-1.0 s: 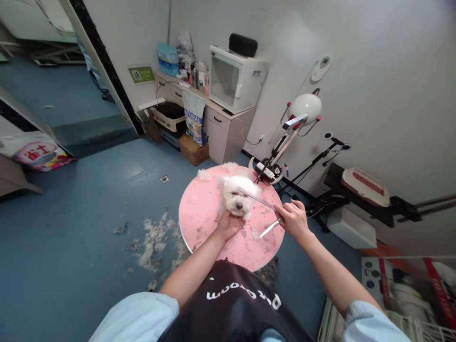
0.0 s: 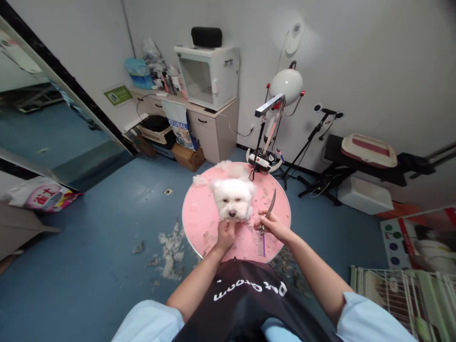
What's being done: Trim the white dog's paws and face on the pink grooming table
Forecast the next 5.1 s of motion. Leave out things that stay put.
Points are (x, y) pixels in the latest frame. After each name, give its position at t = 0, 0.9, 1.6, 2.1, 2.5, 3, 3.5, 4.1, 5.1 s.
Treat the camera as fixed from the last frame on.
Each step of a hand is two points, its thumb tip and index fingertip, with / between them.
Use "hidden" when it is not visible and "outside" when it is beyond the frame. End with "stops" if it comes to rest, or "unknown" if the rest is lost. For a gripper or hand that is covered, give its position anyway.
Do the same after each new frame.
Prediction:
white fluffy dog: (234, 198) (235, 197) (233, 197) (226, 192) (227, 197) (228, 207) (232, 205) (237, 202) (240, 193)
steel grooming scissors: (269, 209) (252, 207) (254, 240) (257, 232) (248, 223) (270, 238) (268, 255) (258, 232) (255, 225)
purple metal comb: (263, 242) (261, 237) (261, 224) (261, 209) (253, 202) (267, 224) (264, 232) (243, 234) (244, 214)
left hand: (237, 217)/(237, 229) (232, 215)/(238, 219) (232, 217)/(233, 221) (232, 211)/(235, 216) (225, 226)/(226, 229) (225, 228)/(224, 220) unknown
right hand: (260, 218)/(257, 214) (265, 217)/(256, 209) (260, 244)/(263, 243) (253, 228)/(254, 225) (253, 229)/(252, 222) (253, 237)/(253, 232) (256, 254)/(254, 253) (245, 234)/(244, 234) (240, 227)/(240, 230)

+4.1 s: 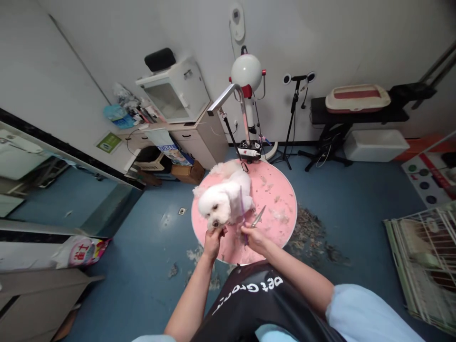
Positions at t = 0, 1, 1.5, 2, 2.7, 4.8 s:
white fluffy dog: (228, 199) (227, 189) (227, 189) (234, 186) stops
steel grooming scissors: (256, 219) (252, 214) (238, 216) (225, 217) (234, 214) (233, 210)
purple metal comb: (244, 226) (241, 208) (256, 210) (273, 212) stops
left hand: (223, 226)/(225, 230) (215, 213)/(218, 216) (215, 211)/(219, 212) (220, 208)/(222, 210) (221, 206)/(224, 208) (223, 202)/(227, 203)

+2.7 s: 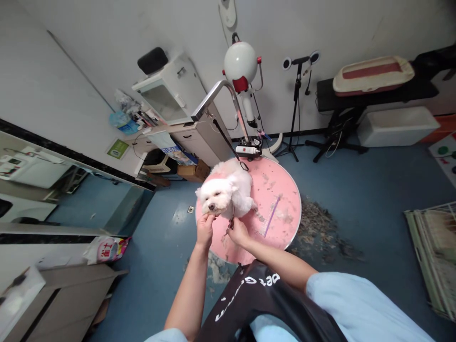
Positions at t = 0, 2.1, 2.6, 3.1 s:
steel grooming scissors: (232, 219) (230, 215) (234, 213) (241, 211)
right hand: (230, 230)/(230, 225) (224, 230)/(225, 225) (229, 228)/(231, 223) (236, 226)/(237, 219)

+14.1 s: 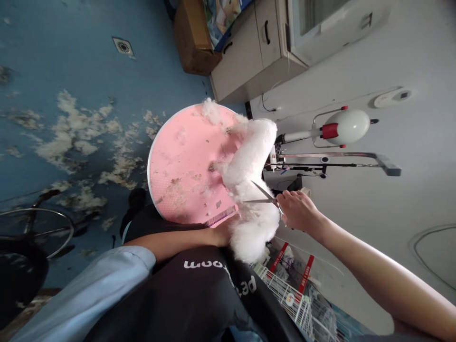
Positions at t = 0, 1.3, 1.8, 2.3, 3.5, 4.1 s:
right hand: (288, 208)/(284, 204) (287, 212)/(282, 210) (287, 205)/(283, 207) (288, 202)/(284, 204) (287, 198)/(282, 195) (282, 197)/(279, 199)

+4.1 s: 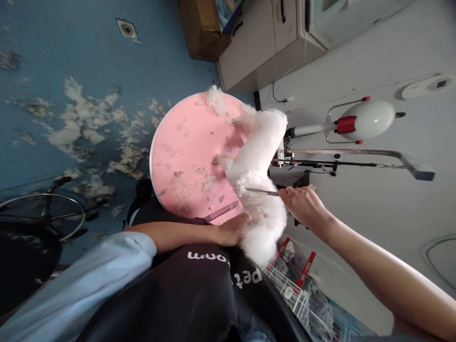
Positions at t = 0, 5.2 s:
steel grooming scissors: (267, 192) (215, 174)
right hand: (289, 197)/(285, 198) (201, 184)/(207, 179)

